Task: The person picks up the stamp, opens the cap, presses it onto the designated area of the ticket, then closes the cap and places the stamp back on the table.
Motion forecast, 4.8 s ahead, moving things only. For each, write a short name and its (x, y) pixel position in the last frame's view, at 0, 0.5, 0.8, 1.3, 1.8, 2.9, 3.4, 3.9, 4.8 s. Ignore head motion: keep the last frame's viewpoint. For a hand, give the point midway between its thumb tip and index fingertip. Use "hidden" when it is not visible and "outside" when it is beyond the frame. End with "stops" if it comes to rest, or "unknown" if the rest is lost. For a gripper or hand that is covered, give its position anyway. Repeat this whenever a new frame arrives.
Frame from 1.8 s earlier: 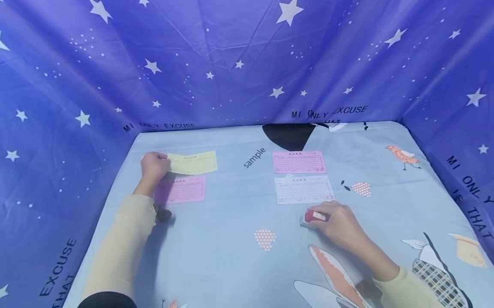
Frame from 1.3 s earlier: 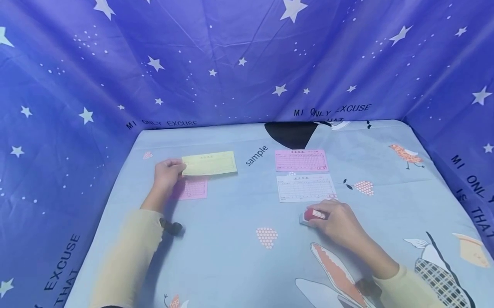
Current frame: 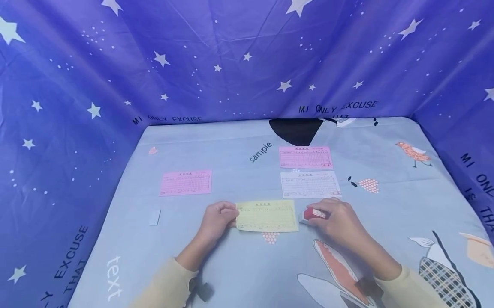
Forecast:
red and white stamp: (311, 215) (307, 217) (301, 223) (296, 227) (294, 226) stops
right hand: (312, 216) (306, 220) (301, 227) (298, 228) (294, 229) stops

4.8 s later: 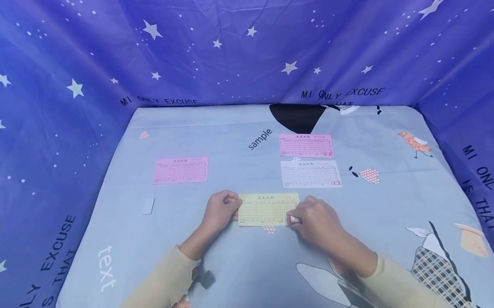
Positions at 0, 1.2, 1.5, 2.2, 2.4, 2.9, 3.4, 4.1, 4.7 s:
yellow paper ticket: (269, 210) (269, 209) (269, 209) (249, 172) (247, 156) (250, 144) stops
red and white stamp: (293, 219) (292, 219) (294, 216) (338, 201) (336, 202) (338, 202) (338, 202) (335, 201) (330, 202)
left hand: (243, 202) (244, 202) (244, 202) (221, 168) (221, 153) (226, 140) (229, 139) (217, 138) (154, 166)
right hand: (295, 223) (295, 224) (296, 222) (336, 205) (335, 206) (338, 207) (338, 205) (333, 206) (329, 207)

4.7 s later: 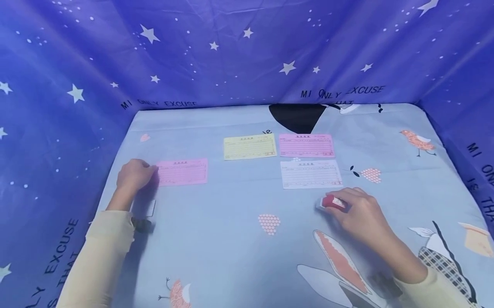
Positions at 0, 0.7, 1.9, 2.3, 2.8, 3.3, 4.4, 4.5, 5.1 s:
pink paper ticket: (181, 172) (186, 170) (184, 172) (220, 189) (259, 210) (265, 219) (260, 221) stops
red and white stamp: (330, 203) (328, 202) (325, 204) (324, 205) (324, 204) (320, 205) (288, 225) stops
left hand: (154, 169) (162, 170) (160, 170) (195, 182) (233, 201) (233, 214) stops
right hand: (329, 207) (329, 207) (325, 209) (324, 209) (323, 207) (320, 210) (288, 232) stops

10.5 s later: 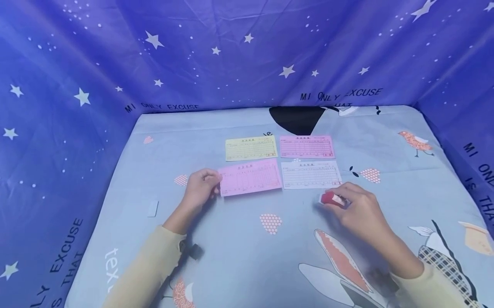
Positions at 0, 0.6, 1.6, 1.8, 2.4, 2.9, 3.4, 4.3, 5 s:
red and white stamp: (330, 198) (332, 199) (327, 195) (324, 195) (328, 198) (320, 189) (309, 191) (292, 198) (290, 195)
small white stamp cap: (152, 208) (152, 208) (152, 208) (152, 208) (153, 207) (153, 206) (185, 197) (279, 203) (278, 200)
left hand: (223, 178) (228, 171) (225, 170) (226, 177) (181, 200) (153, 207) (186, 204) (281, 204) (281, 202)
right hand: (329, 203) (333, 204) (327, 200) (324, 199) (328, 199) (320, 185) (309, 187) (292, 197) (289, 195)

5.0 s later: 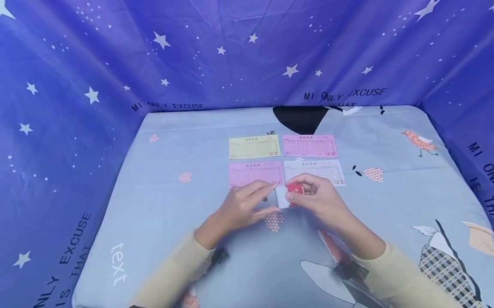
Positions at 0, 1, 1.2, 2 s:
red and white stamp: (292, 193) (373, 148) (370, 148) (370, 157)
small white stamp cap: (279, 198) (367, 157) (364, 157) (364, 164)
left hand: (282, 200) (220, 178) stops
right hand: (290, 193) (380, 147) (375, 148) (374, 158)

